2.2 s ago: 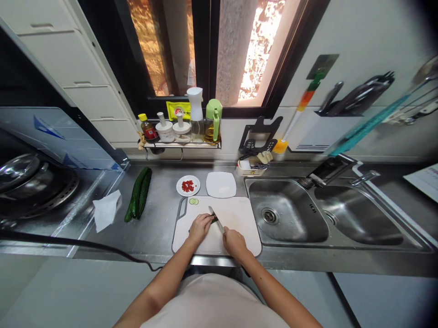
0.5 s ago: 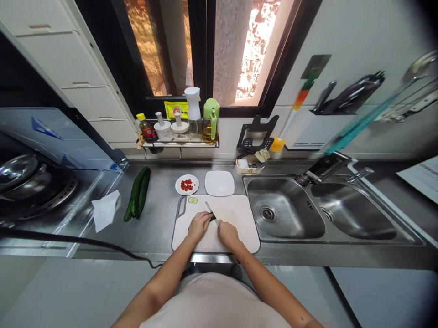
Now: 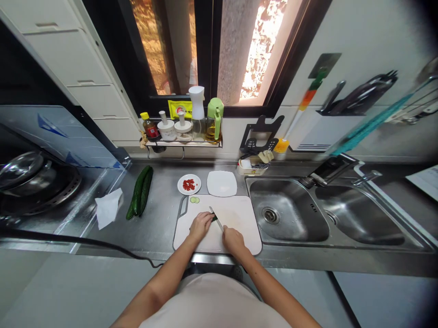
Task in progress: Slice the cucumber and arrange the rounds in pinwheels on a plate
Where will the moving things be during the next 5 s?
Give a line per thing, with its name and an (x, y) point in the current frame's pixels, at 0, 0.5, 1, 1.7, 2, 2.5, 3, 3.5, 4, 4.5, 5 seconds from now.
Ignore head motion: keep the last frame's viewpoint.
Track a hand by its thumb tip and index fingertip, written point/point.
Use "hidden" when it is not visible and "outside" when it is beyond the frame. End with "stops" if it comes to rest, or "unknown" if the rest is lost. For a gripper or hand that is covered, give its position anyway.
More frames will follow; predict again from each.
kitchen knife with black handle: (222, 228) (217, 219) (218, 220) (226, 236) (227, 237) (221, 224) (230, 221) (232, 225) (234, 228) (241, 224) (240, 226)
thin cucumber round: hidden hidden hidden hidden hidden hidden (220, 210) (217, 212) (219, 217) (198, 205) (199, 201)
left hand: (211, 219)/(215, 216) (211, 219)/(216, 216) (211, 219)/(215, 216) (211, 218)/(215, 216) (211, 219)/(215, 216) (211, 218)/(215, 216) (203, 217)/(205, 211) (212, 214)/(212, 207) (218, 215)/(218, 214) (196, 205)/(196, 202) (196, 201)/(196, 198)
right hand: (227, 233)/(224, 232) (221, 223)/(219, 221) (222, 224)/(219, 222) (230, 241)/(228, 239) (231, 241)/(229, 239) (224, 226)/(223, 226) (232, 226)/(232, 220) (235, 233)/(232, 220) (238, 236)/(234, 223) (245, 234)/(243, 221) (245, 235)/(243, 222)

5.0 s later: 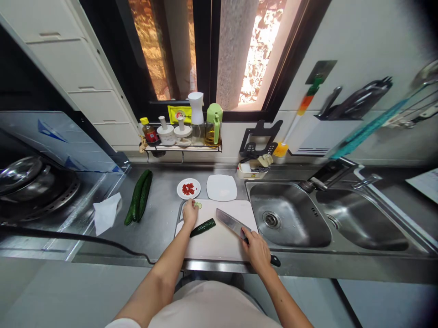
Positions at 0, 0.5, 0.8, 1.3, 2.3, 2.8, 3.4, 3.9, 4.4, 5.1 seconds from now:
kitchen knife with black handle: (240, 231) (240, 229) (240, 229) (237, 223) (221, 228) (220, 228) (221, 230) (226, 240) (220, 231) (223, 237)
left hand: (195, 206)/(195, 203) (197, 207)/(199, 206) (198, 207)/(199, 205) (204, 218)/(205, 217) (210, 225)/(215, 221) stops
right hand: (245, 240)/(243, 227) (244, 237)/(242, 226) (244, 236)/(242, 226) (239, 229)/(238, 228) (224, 233)/(223, 231) (224, 233)/(222, 231) (224, 235)/(223, 233) (230, 246)/(228, 243) (225, 236)/(222, 234) (227, 241)/(225, 239)

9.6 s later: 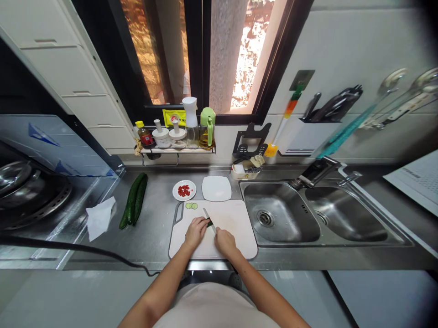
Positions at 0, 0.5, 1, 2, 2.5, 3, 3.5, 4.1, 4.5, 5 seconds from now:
kitchen knife with black handle: (216, 231) (222, 243) (226, 248) (227, 229) (231, 229) (231, 228) (237, 231) stops
thin cucumber round: hidden hidden hidden hidden (212, 217) (210, 219) (206, 214) (197, 208) stops
left hand: (206, 224)/(210, 220) (206, 224)/(211, 220) (206, 224)/(211, 220) (206, 224)/(209, 220) (197, 216)/(198, 215) (211, 219)/(211, 215) (206, 214)/(204, 214) (194, 208)/(195, 205) stops
right hand: (219, 235)/(217, 232) (226, 247)/(223, 245) (230, 253)/(227, 250) (230, 233)/(226, 228) (234, 234)/(232, 225) (235, 233)/(232, 223) (242, 237)/(239, 226) stops

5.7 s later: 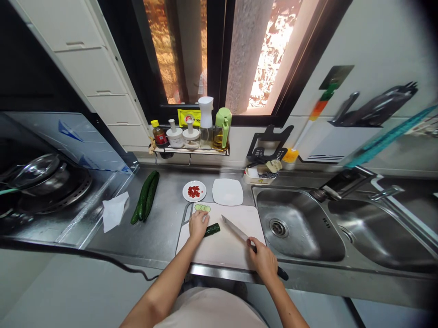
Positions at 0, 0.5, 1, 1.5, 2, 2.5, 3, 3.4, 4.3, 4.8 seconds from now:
kitchen knife with black handle: (248, 241) (240, 234) (238, 233) (229, 236) (227, 235) (226, 236) (226, 237) (232, 248) (229, 242) (229, 244)
left hand: (207, 216)/(208, 213) (208, 227)/(210, 224) (215, 231)/(217, 224) (212, 226)/(216, 221) (212, 227)/(217, 223) stops
right hand: (251, 245)/(249, 240) (242, 236)/(241, 233) (239, 238)/(239, 239) (231, 238)/(231, 240) (229, 238)/(229, 239) (228, 238)/(229, 239) (228, 241)/(228, 241) (235, 252)/(233, 251) (232, 246)/(230, 245) (233, 248)/(231, 246)

